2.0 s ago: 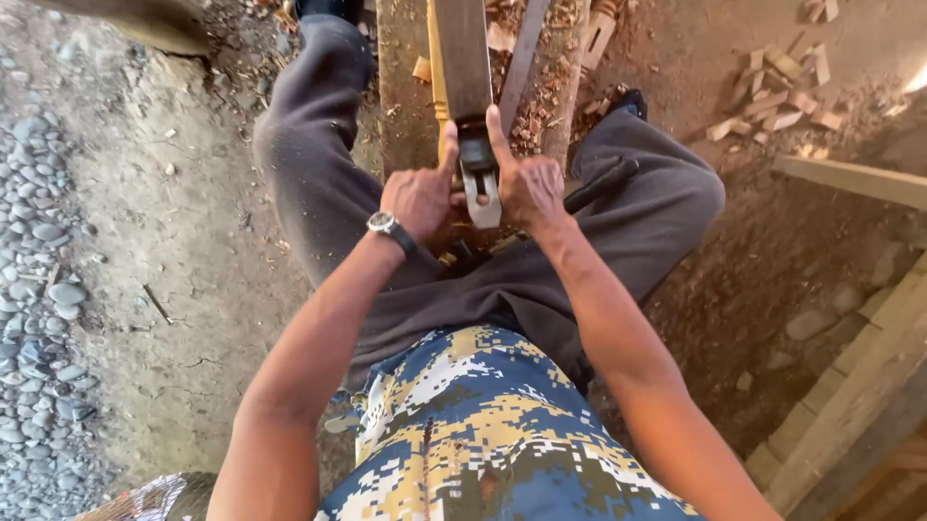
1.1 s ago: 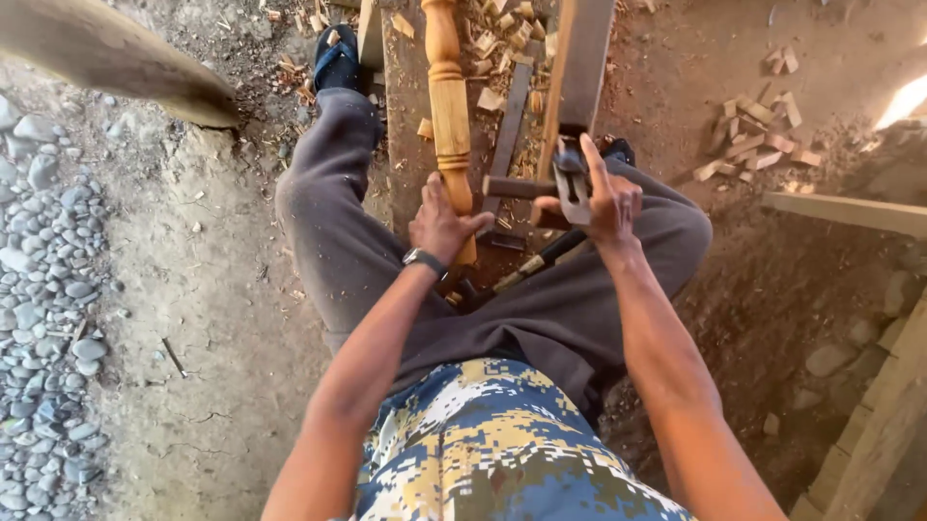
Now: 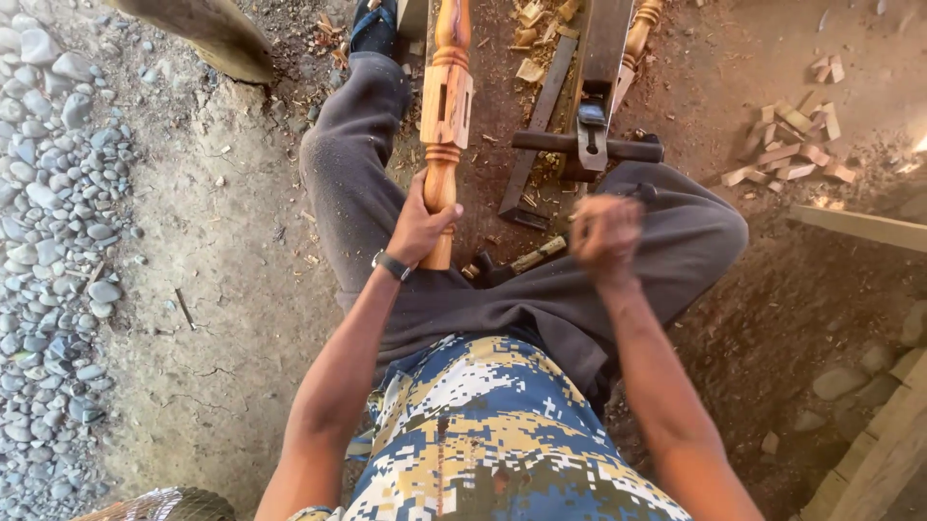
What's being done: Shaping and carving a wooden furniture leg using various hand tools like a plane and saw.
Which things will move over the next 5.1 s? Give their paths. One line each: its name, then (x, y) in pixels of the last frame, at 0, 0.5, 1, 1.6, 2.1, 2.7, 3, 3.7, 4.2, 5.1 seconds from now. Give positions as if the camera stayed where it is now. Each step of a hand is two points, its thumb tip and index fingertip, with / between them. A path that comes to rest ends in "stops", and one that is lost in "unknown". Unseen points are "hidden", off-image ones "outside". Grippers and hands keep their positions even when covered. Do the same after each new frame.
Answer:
wooden hand plane with crossbar handle: (600, 65) (600, 65) (600, 65) (600, 65) (600, 65) (600, 65) (600, 65) (677, 96) (688, 125) (728, 222)
turned wooden leg with reddish grain: (448, 101) (441, 130) (438, 141) (422, 138) (407, 132) (449, 89) (479, 79) (511, 78) (504, 78) (507, 168)
metal try square: (535, 130) (518, 160) (593, 105) (409, 91) (438, 95) (498, 204) (512, 220) (512, 220) (512, 220) (505, 270)
left hand: (462, 209)/(436, 168) (430, 240)/(415, 193) (433, 251)/(413, 193) (447, 243)/(428, 171) (407, 254)/(405, 196) (452, 208)/(422, 152) (484, 192)/(457, 141) (494, 263)/(467, 222) (507, 239)/(478, 201) (471, 264)/(486, 260)
right hand: (579, 199)/(586, 190) (496, 249)/(501, 221) (583, 175)/(587, 155) (480, 105)/(478, 86) (510, 158)/(532, 125) (553, 219)/(543, 198) (589, 194)/(620, 131) (583, 222)/(645, 156) (586, 257)/(653, 199) (634, 270)/(715, 253)

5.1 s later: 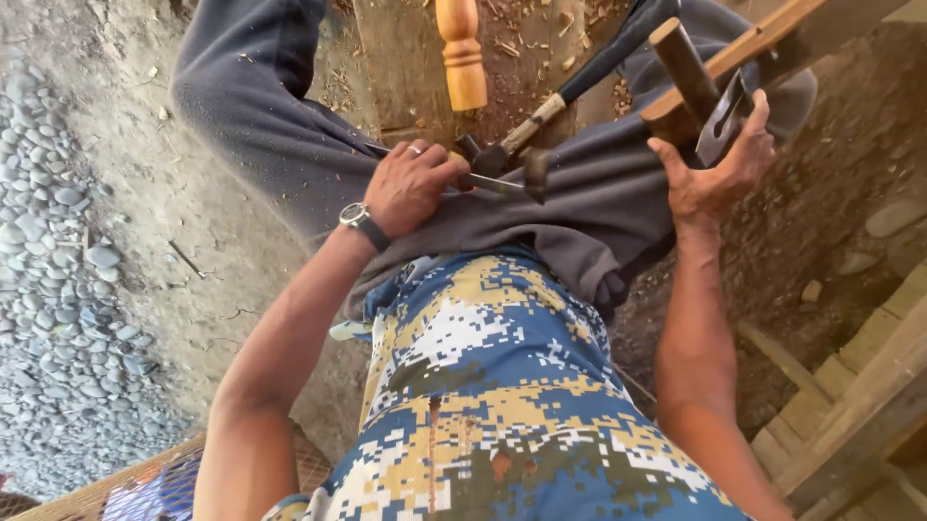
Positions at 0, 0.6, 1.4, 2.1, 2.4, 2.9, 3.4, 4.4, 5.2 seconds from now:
wooden hand plane with crossbar handle: (782, 46) (857, 75) outside outside outside outside outside outside outside
turned wooden leg with reddish grain: (458, 29) (458, 29) outside (399, 35) stops
metal try square: (481, 179) (418, 182) stops
left hand: (442, 176)/(459, 165) (404, 25)/outside outside outside (435, 11)/outside outside outside outside outside
right hand: (646, 142)/(758, 100) (653, 167)/(772, 134) (643, 155)/(743, 105) (535, 118)/(575, 43) outside outside outside outside outside

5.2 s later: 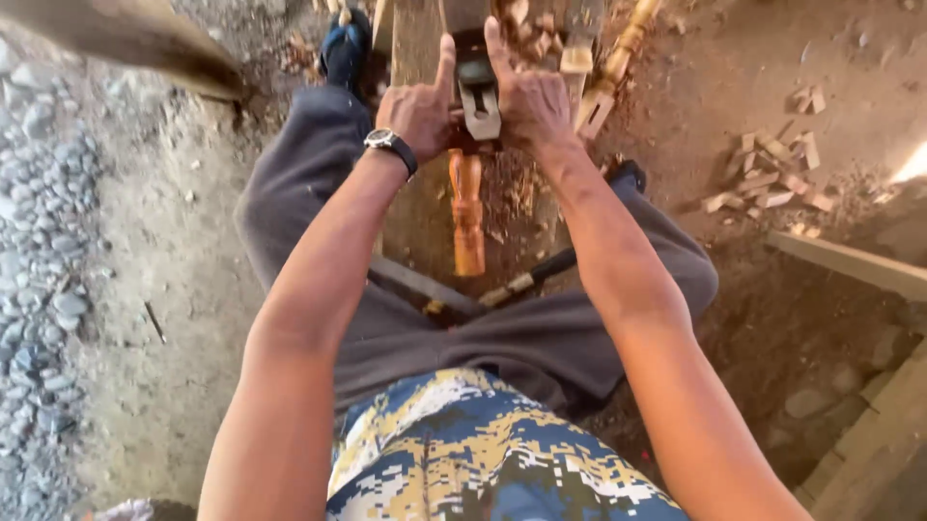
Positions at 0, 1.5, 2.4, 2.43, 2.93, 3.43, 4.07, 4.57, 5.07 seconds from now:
wooden hand plane with crossbar handle: (471, 43) (575, 36) (541, 60) stops
turned wooden leg with reddish grain: (465, 174) (437, 67) (392, 69) (394, 70) (397, 95) (350, 160) (329, 116) (359, 117) (388, 141)
metal try square: (427, 287) (427, 287) (446, 237) (447, 237) (728, 56) (566, 10) hidden hidden hidden
left hand: (452, 106)/(443, 36) (437, 231)/(422, 189) (357, 237)/(319, 191) (352, 235)/(315, 190) (335, 237)/(286, 217) (429, 288)/(372, 254) (461, 287)/(410, 252) (470, 276)/(441, 249) (486, 279)/(460, 253)
right hand: (487, 77)/(499, 20) (531, 157)/(561, 88) (498, 282)/(505, 260) (500, 283)/(506, 259) (680, 221)/(693, 186) (584, 89)/(579, 32) (512, 23)/(531, 37) unknown

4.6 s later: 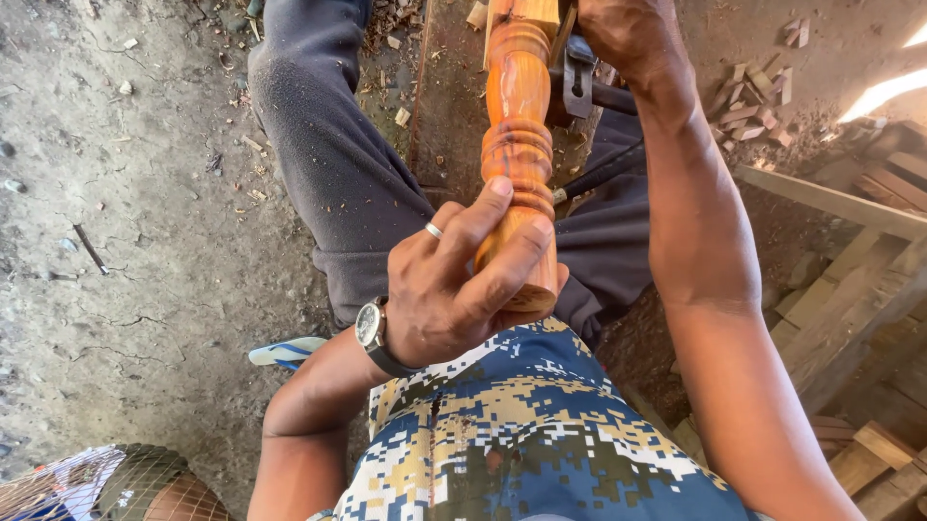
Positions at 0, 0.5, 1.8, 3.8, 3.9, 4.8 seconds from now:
wooden hand plane with crossbar handle: (577, 61) (577, 61) (577, 61) outside outside (625, 8)
turned wooden leg with reddish grain: (520, 58) (550, 93) outside outside outside outside
metal try square: hidden hidden (503, 184) (471, 175) stops
left hand: (545, 253)/(540, 227) (556, 256)/(557, 231) (464, 134)/(440, 67) outside outside (441, 121)/(403, 57)

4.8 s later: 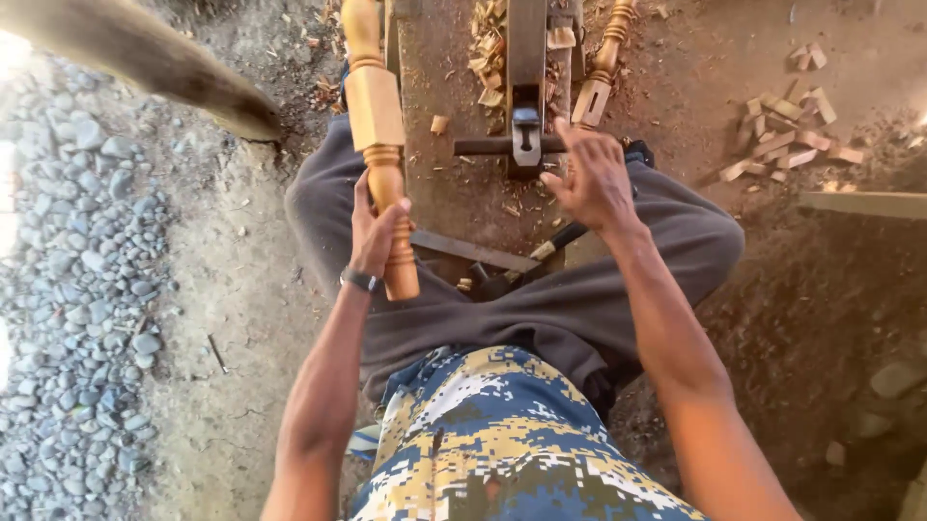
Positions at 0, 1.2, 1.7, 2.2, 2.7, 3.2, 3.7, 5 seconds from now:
turned wooden leg with reddish grain: (374, 104) (391, 269) (500, 241) (604, 214) (701, 189) (707, 202) (704, 205) outside
pen with orange cap: hidden (527, 305) (587, 311) (684, 322) (862, 341) (800, 285) (796, 288) (799, 470)
left hand: (406, 206)/(375, 168) (402, 345)/(422, 248) unknown
right hand: (546, 175)/(559, 121) (552, 328)/(540, 325) (502, 312)/(504, 318) (517, 315)/(509, 305) (895, 328)/(836, 337) (746, 248)/(757, 251) (741, 250)/(748, 257) (762, 410)/(809, 404)

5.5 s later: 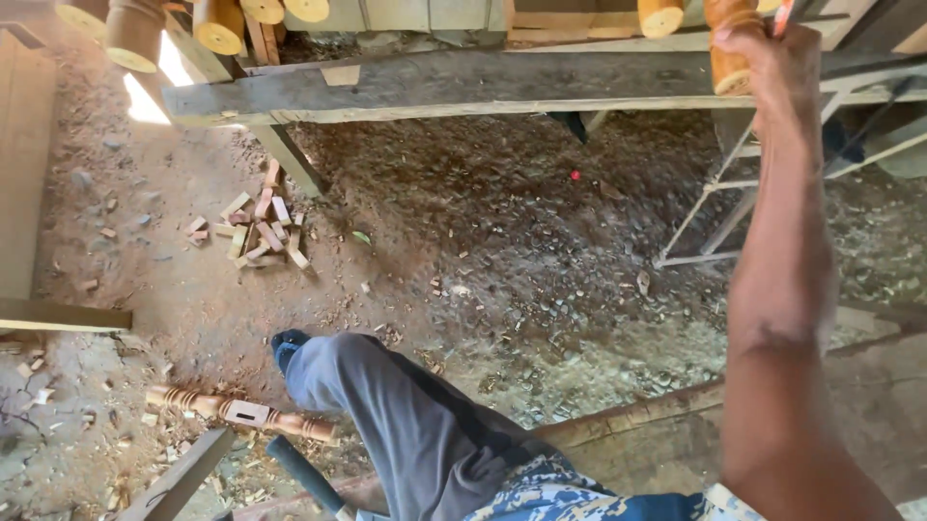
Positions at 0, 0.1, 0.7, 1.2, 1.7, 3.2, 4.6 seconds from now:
metal try square: hidden hidden hidden hidden hidden (264, 439) (267, 412)
pen with orange cap: (784, 17) (798, 28) hidden hidden hidden hidden (246, 472)
right hand: (727, 32)/(731, 26) (734, 24)/(730, 24) (459, 85)/(474, 65) (252, 387)/(236, 372) (369, 433)/(349, 425) (279, 455)/(270, 452) (258, 497)/(259, 482)

